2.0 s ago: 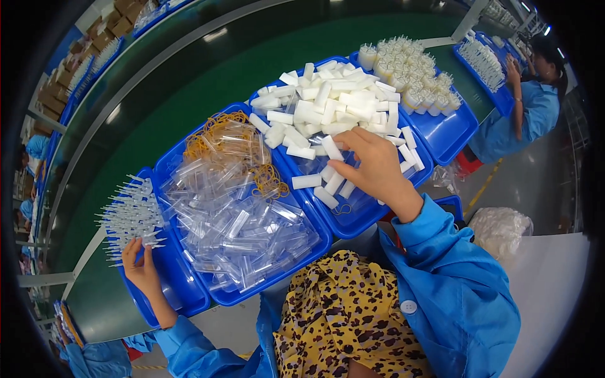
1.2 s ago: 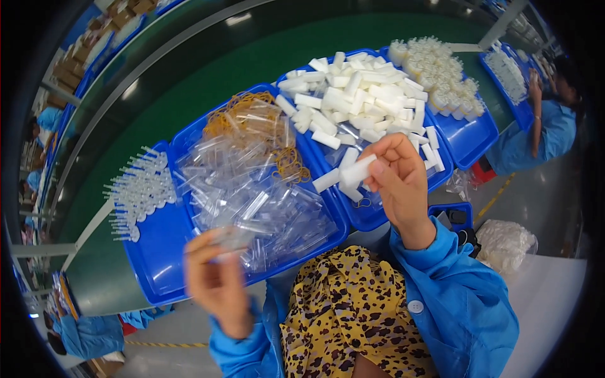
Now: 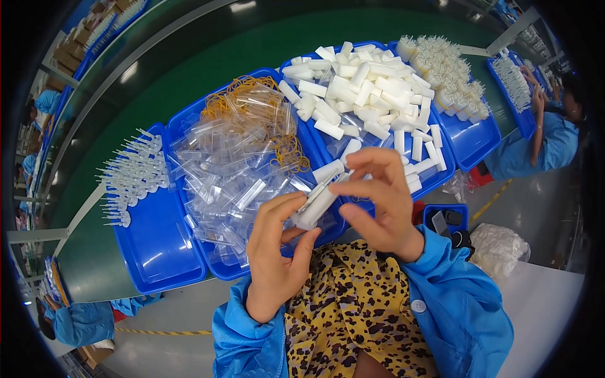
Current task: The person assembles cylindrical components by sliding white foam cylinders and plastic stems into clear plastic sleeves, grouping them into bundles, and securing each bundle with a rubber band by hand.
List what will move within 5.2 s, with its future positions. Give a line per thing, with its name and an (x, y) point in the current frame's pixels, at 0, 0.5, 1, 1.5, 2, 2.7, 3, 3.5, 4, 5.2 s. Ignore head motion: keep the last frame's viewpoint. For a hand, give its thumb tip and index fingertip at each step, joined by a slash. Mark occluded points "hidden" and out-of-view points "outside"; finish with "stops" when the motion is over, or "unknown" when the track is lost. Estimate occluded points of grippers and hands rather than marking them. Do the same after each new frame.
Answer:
white foam cylinder: hidden (350, 179) (371, 170) (357, 187) (345, 184) (332, 193) (324, 204) (319, 212) (323, 204) hidden
white foam cylinder: hidden hidden (354, 157) (354, 157) (354, 157) (354, 157) (362, 162) (370, 167) (367, 164) (329, 199)
left hand: (313, 230)/(305, 199) (298, 222)/(301, 210) (305, 218)/(304, 208) (310, 215)/(309, 205) (315, 216)/(308, 206) (329, 221)/(311, 205) (328, 225)/(301, 206) (303, 221)/(297, 209) (302, 213)/(302, 206) (329, 222)/(306, 201)
right hand: (345, 204)/(341, 186) (351, 184)/(342, 170) (382, 157)/(378, 151) (369, 163)/(373, 158) (360, 167)/(359, 166) (348, 187)/(346, 177) (361, 190)/(355, 172) (377, 169)/(376, 163) (378, 167)/(374, 159) (350, 199)/(346, 185)

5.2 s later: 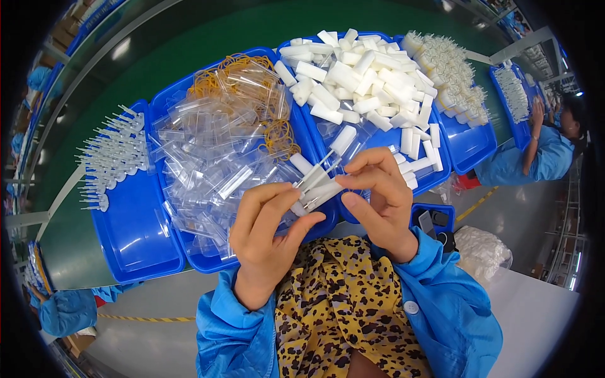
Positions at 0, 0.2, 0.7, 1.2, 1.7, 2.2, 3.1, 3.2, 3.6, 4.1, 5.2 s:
white pronged plastic stem frame: (310, 189) (314, 189) (308, 191) (305, 187) (302, 186) (303, 186) (294, 185) (296, 185) (313, 190) (309, 187) (307, 197)
white foam cylinder: (324, 193) (325, 193) (316, 199) (311, 200) (315, 197) hidden hidden hidden hidden hidden hidden
white foam cylinder: hidden hidden hidden (362, 167) (357, 177) (336, 179) (333, 196) (318, 196) (316, 196) (315, 201) hidden
white foam cylinder: hidden hidden hidden hidden hidden hidden hidden hidden hidden (379, 116) (361, 186)
left hand: (320, 217)/(298, 193) (325, 218)/(302, 192) (314, 217)/(299, 195) (291, 205)/(287, 196) (295, 204)/(290, 198) (298, 202)/(295, 194) (287, 202)/(291, 188) (289, 202)/(294, 187) (310, 216)/(304, 186) (309, 217)/(299, 196) (301, 210)/(300, 205)
right hand: (346, 194)/(343, 179) (344, 188)/(342, 173) (355, 198)/(347, 187) (372, 170)/(369, 160) (371, 178)/(370, 155) (354, 175)/(350, 159) (350, 199)/(355, 183) (336, 198)/(338, 184) (337, 205)/(338, 183) (381, 125)/(378, 110) (371, 163)/(359, 158)

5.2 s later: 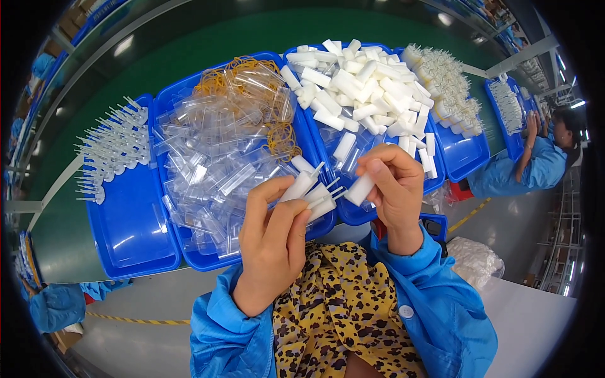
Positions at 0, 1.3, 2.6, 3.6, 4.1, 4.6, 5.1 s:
white pronged plastic stem frame: (308, 197) (300, 198) (297, 192) (313, 210) (311, 211) (322, 209) (321, 209)
white foam cylinder: (360, 188) (333, 186) (320, 190) (322, 211) (322, 209) (332, 205) (331, 205)
left hand: (302, 209)/(301, 204) (306, 211)/(301, 204) (301, 208)/(296, 197) (333, 244)/(305, 170) (324, 240)/(302, 182) (330, 241)/(303, 184) (330, 238)/(311, 190)
right hand: (370, 167)/(359, 162) (340, 168)/(338, 169) (336, 177)/(321, 165) (320, 237)/(306, 168) (324, 232)/(315, 182) (330, 234)/(321, 178) (329, 231)/(323, 176)

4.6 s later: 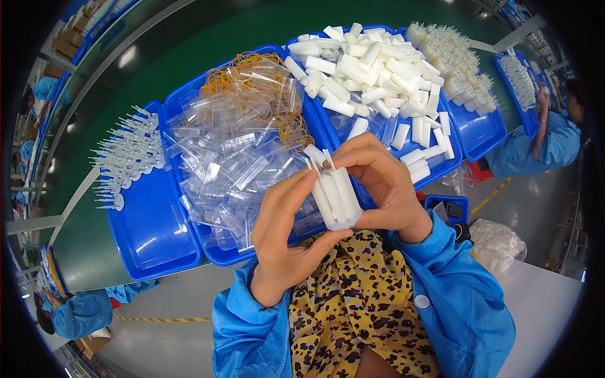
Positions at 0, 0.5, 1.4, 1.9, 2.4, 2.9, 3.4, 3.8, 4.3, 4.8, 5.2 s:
white pronged plastic stem frame: (336, 198) (335, 197) (303, 209) (288, 201) (303, 211) (307, 203) (299, 197) (302, 193) (298, 190) (286, 191) (293, 195)
clear plastic sleeve: hidden hidden hidden hidden (378, 150) (366, 186) (337, 208) (334, 199) (327, 217) (363, 191) (334, 187)
left hand: (347, 229)/(314, 173) (346, 226)/(322, 178) (323, 222)/(275, 195) (298, 221)/(262, 180) (313, 231)/(284, 205) (312, 222)/(300, 206) (310, 215)/(302, 197) (311, 210)/(302, 194) (308, 208)/(304, 195) (296, 204)/(287, 184) (302, 206)/(293, 189)
right hand: (346, 222)/(332, 165) (345, 219)/(334, 164) (357, 190)/(354, 166) (374, 157)/(368, 140) (387, 151)/(365, 145) (385, 171)/(352, 159) (350, 201)/(328, 190) (338, 194)/(321, 179) (338, 208)/(318, 199) (371, 189)/(354, 166) (353, 181)/(339, 139)

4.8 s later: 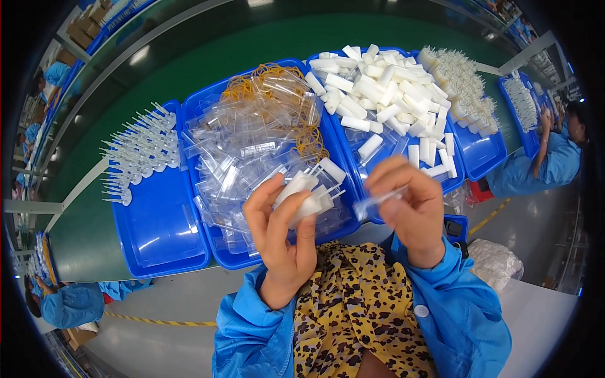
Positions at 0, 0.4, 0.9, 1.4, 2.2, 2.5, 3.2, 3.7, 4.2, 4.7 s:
white pronged plastic stem frame: (303, 198) (309, 202) (307, 206) (304, 206) (314, 210) (315, 206) (319, 203) (289, 212) (226, 212) (235, 216)
clear plastic sleeve: (376, 201) (351, 197) (342, 202) (339, 203) (344, 194) (336, 184) (325, 192) (295, 214) (231, 217) (241, 223)
left hand: (311, 211)/(305, 192) (317, 214)/(310, 197) (316, 214)/(310, 195) (320, 213)/(313, 196) (327, 233)/(322, 206) (335, 228)/(316, 204) (322, 224)/(307, 202) (292, 231)/(275, 210) (236, 232)/(203, 204) (221, 235)/(211, 222)
right hand: (384, 200)/(370, 178) (368, 192)/(357, 153) (356, 203)/(345, 165) (355, 205)/(345, 172) (357, 191)/(358, 167) (326, 231)/(341, 158) (318, 228)/(326, 162) (287, 234)/(292, 183) (333, 156)/(330, 147) (351, 145)/(345, 130)

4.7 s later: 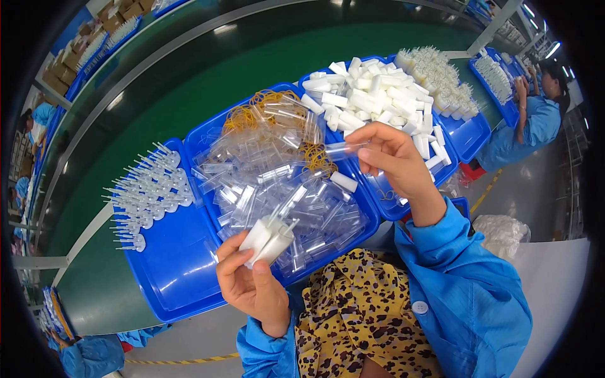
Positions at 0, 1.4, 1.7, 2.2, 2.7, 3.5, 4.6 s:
white pronged plastic stem frame: (268, 241) (330, 224) (332, 225) (332, 227) (332, 229) (326, 231) (342, 228)
clear plastic sleeve: (344, 150) (370, 237) (369, 228) (371, 237) (370, 208) (364, 214) (355, 206)
left hand: (258, 261)/(244, 251) (341, 233)/(335, 219) (342, 236)/(339, 221) (345, 234)/(343, 226) (343, 233)/(332, 222) (342, 231)/(333, 220) (345, 237)/(335, 215)
right hand: (358, 156)/(350, 143) (374, 223)/(356, 214) (374, 208)/(360, 208) (374, 230)/(353, 220) (384, 192)/(367, 172) (377, 209)/(365, 191) (360, 204)/(363, 182)

